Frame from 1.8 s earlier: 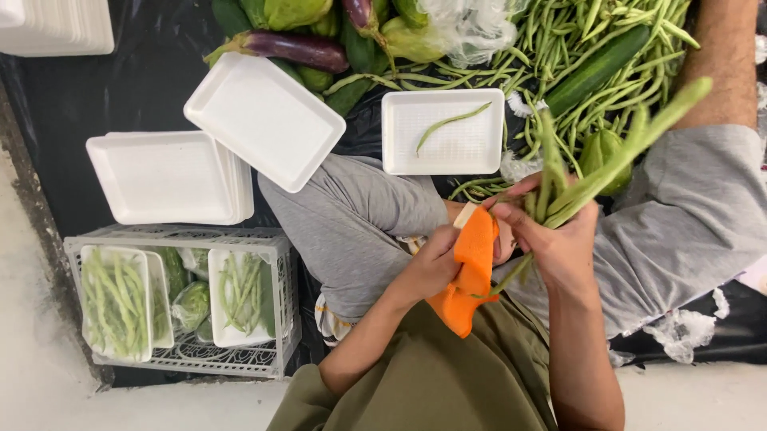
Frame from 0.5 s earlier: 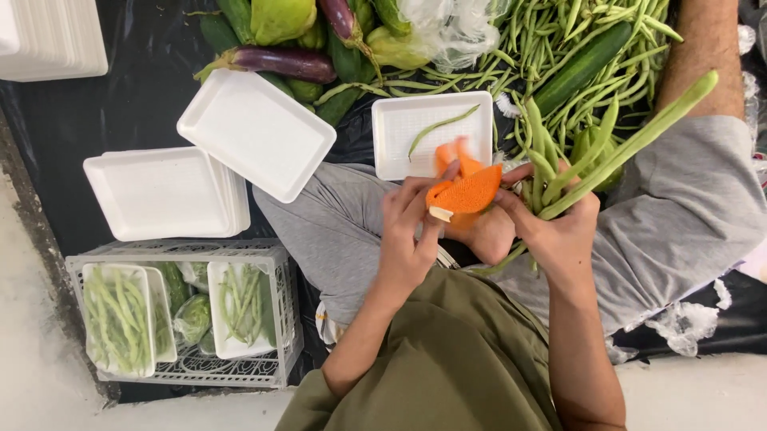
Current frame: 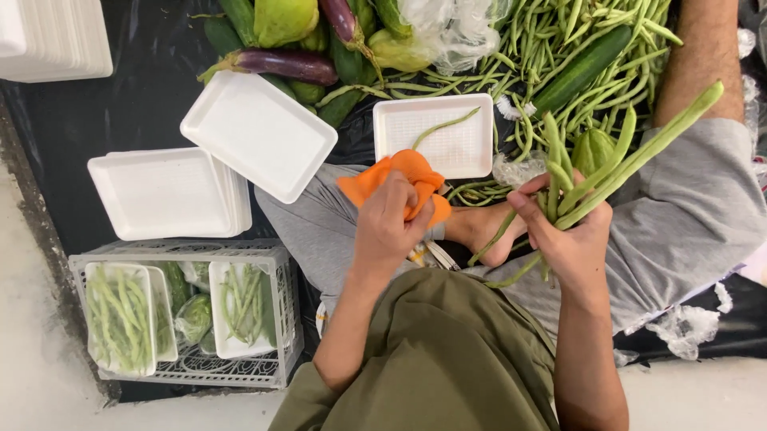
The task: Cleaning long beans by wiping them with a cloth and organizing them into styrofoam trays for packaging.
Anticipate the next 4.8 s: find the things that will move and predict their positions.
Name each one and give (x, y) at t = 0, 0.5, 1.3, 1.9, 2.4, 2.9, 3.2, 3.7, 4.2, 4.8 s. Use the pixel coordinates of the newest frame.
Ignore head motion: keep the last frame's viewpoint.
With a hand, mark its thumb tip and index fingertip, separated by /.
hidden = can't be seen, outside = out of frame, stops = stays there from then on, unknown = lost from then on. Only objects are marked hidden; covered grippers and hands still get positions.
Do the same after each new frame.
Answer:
orange cloth: (395, 183) (488, 180) (480, 242) (453, 231) (446, 243) (449, 213) (412, 197) (389, 189) (433, 202) (460, 227)
bunch of long green beans: (578, 192) (577, 195) (610, 194) (689, 189) (515, 198) (522, 202) (509, 204) (500, 212) (526, 208) (559, 203)
left hand: (426, 189)/(411, 214) (451, 214)/(475, 215) (473, 232)/(485, 234) (431, 268)/(438, 259) (462, 248)/(464, 216) (451, 214)/(447, 178) (427, 201)/(431, 176) (416, 200)/(428, 181) (448, 225)/(466, 214) (454, 243)/(473, 245)
right hand: (513, 193)/(527, 188) (501, 201)/(523, 196) (537, 194)/(558, 180) (624, 169)/(666, 160) (459, 222)/(466, 212) (473, 224)/(480, 214) (453, 239)/(464, 223) (449, 243)/(450, 228) (459, 239)/(476, 223) (494, 218)/(507, 209)

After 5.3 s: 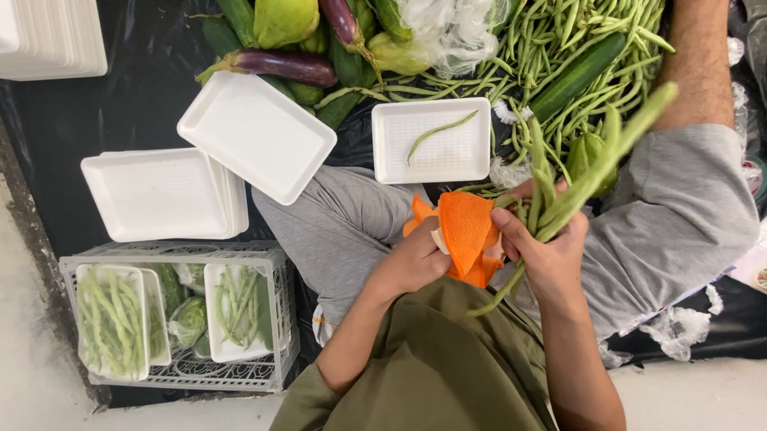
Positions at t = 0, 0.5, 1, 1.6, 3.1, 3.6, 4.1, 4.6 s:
orange cloth: (465, 235) (458, 244) (463, 223) (443, 241) (414, 224) (426, 209) (430, 196) (430, 196)
bunch of long green beans: (555, 201) (684, 195) (533, 200) (676, 167) (485, 197) (533, 195) (527, 192) (535, 190)
single green bean: hidden hidden hidden (557, 181) (450, 124) stops
left hand: (456, 240)/(459, 261) (451, 259)/(468, 237) (466, 243)/(486, 237) (438, 258)/(451, 234) (409, 205)/(404, 185) (366, 200)/(356, 191) (491, 230)/(490, 207) (492, 225)/(483, 205)
right hand: (498, 209)/(508, 198) (647, 171)/(664, 156) (496, 231)/(502, 201) (625, 130)/(663, 111) (476, 191)/(456, 202) (548, 167)/(526, 173) (533, 182)/(504, 186) (511, 195)/(500, 183)

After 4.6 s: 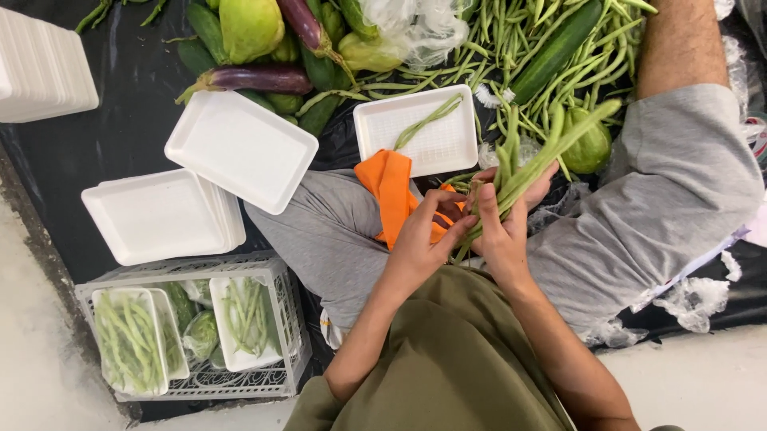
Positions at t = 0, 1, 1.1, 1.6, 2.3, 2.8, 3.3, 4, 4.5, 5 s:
orange cloth: (393, 192) (393, 192) (393, 192) (393, 192) (393, 192) (393, 192) (401, 208) (402, 197) (422, 221) (421, 232)
bunch of long green beans: (513, 180) (481, 195) (477, 197) (463, 205) (507, 177) (472, 189) (501, 179) (503, 177) (486, 188) (497, 187)
left hand: (471, 220)/(462, 200) (426, 196)/(414, 188) (427, 195)/(416, 188) (387, 175)/(378, 164) (416, 186)/(410, 182) (433, 190)/(428, 178) (406, 210)/(388, 206) (420, 231)/(450, 215) (420, 213)/(431, 177) (426, 216)/(432, 174)
right hand: (489, 188)/(478, 175) (459, 212)/(458, 205) (460, 210)/(453, 204) (448, 242)/(446, 227) (472, 213)/(482, 200) (442, 221)/(451, 210) (469, 200)/(467, 190) (478, 211)/(481, 185) (469, 226)/(475, 184) (468, 225)/(474, 187)

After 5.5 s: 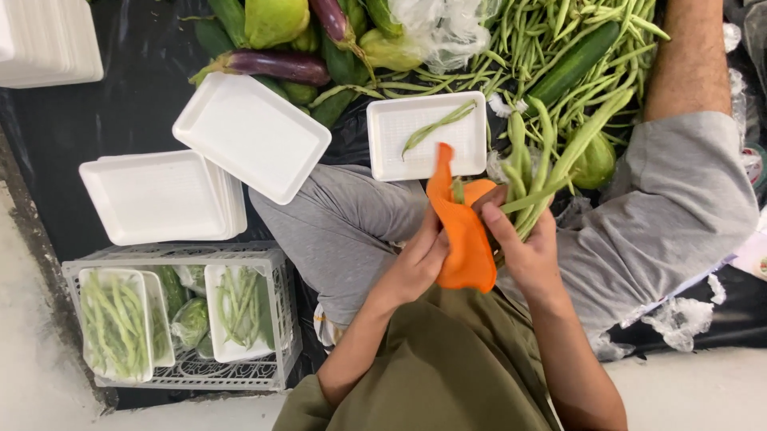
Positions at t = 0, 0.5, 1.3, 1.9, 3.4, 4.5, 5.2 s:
orange cloth: (461, 227) (449, 191) (448, 204) (469, 220) (425, 206) (435, 258) (439, 250)
bunch of long green beans: (536, 180) (513, 191) (534, 183) (625, 184) (499, 195) (579, 174) (530, 184)
left hand: (440, 235)/(443, 189) (469, 225)/(463, 213) (472, 240)/(481, 218) (459, 247)/(473, 234) (444, 237)/(417, 178) (422, 247)/(449, 243) (431, 250)/(457, 242)
right hand: (490, 204)/(491, 209) (477, 225)/(484, 235) (485, 212)/(487, 200) (582, 179)/(583, 173) (470, 239)/(474, 232) (514, 186)/(520, 191) (470, 215)/(478, 208)

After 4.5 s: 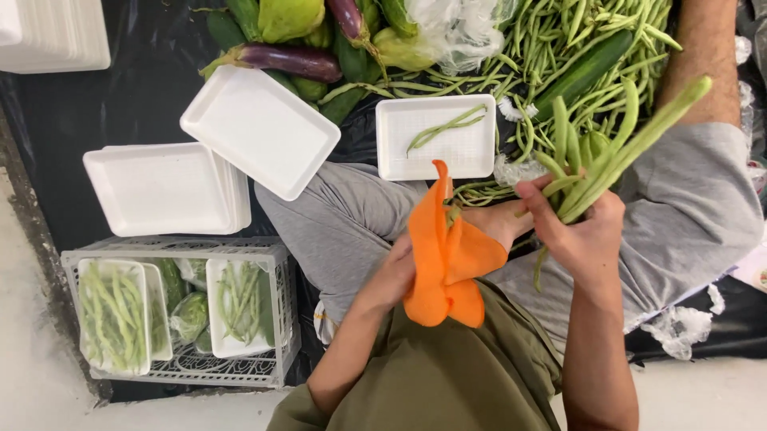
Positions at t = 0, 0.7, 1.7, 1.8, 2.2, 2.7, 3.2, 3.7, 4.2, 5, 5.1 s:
orange cloth: (443, 254) (443, 246) (428, 198) (421, 207) (451, 232) (459, 233) (434, 186) (453, 215) (452, 230) (447, 230) (454, 233)
bunch of long green beans: (587, 174) (537, 182) (532, 202) (559, 193) (533, 191) (625, 177) (536, 208) (561, 198) (532, 207) (528, 209) (538, 212)
left hand: (424, 244)/(451, 240) (433, 247)/(460, 240) (427, 239)/(448, 224) (428, 236)/(452, 225) (453, 232)/(476, 248) (455, 259)/(465, 256) (441, 232)/(453, 223) (448, 235)/(460, 233) (463, 246)/(475, 251) (447, 251)/(472, 243) (448, 253)/(473, 247)
right hand: (521, 183)/(527, 189) (476, 212)/(484, 205) (483, 225)/(481, 223) (507, 207)/(504, 211) (482, 217)/(485, 219) (571, 176)/(567, 180) (480, 226)/(486, 244) (505, 219)/(508, 218) (481, 227)/(492, 238) (488, 233)/(490, 233) (497, 236)/(501, 241)

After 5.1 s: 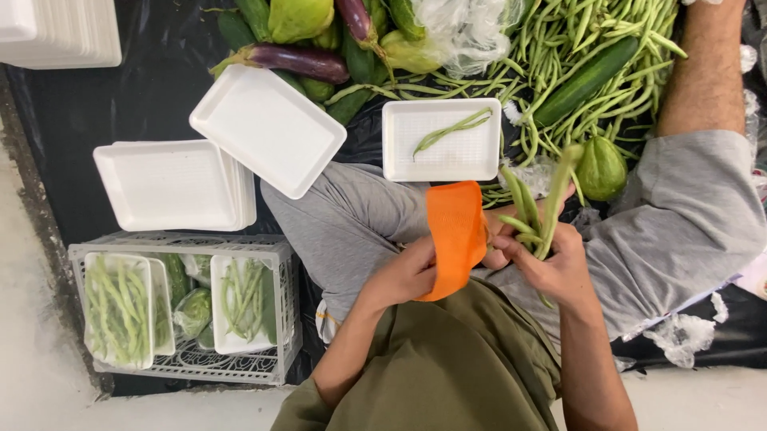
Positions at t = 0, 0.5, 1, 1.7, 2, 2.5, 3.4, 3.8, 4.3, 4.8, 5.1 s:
orange cloth: (455, 236) (427, 237) (428, 252) (407, 217) (416, 231) (427, 235) (415, 211) (440, 242) (428, 249) (435, 191) (437, 231)
bunch of long green beans: (539, 215) (567, 187) (497, 129) (458, 206) (488, 192) (495, 199) (505, 231) (507, 208) (622, 186) (469, 212) (516, 197)
single green bean: hidden (490, 219) (459, 142) (458, 133) stops
left hand: (449, 256)/(474, 250) (423, 264)/(433, 235) (410, 265)/(412, 234) (385, 266)/(388, 240) (383, 265)/(387, 240) (384, 266)/(388, 242) (388, 260)/(392, 237) (391, 262)/(395, 240) stops
right hand: (498, 239)/(502, 244) (518, 204)/(521, 200) (474, 139)/(473, 138) (427, 246)/(447, 214) (454, 213)/(462, 208) (458, 217)/(465, 216) (467, 257)/(478, 259) (467, 227)/(478, 233) (589, 180)/(585, 172) (445, 235)/(454, 242) (477, 223)/(488, 213)

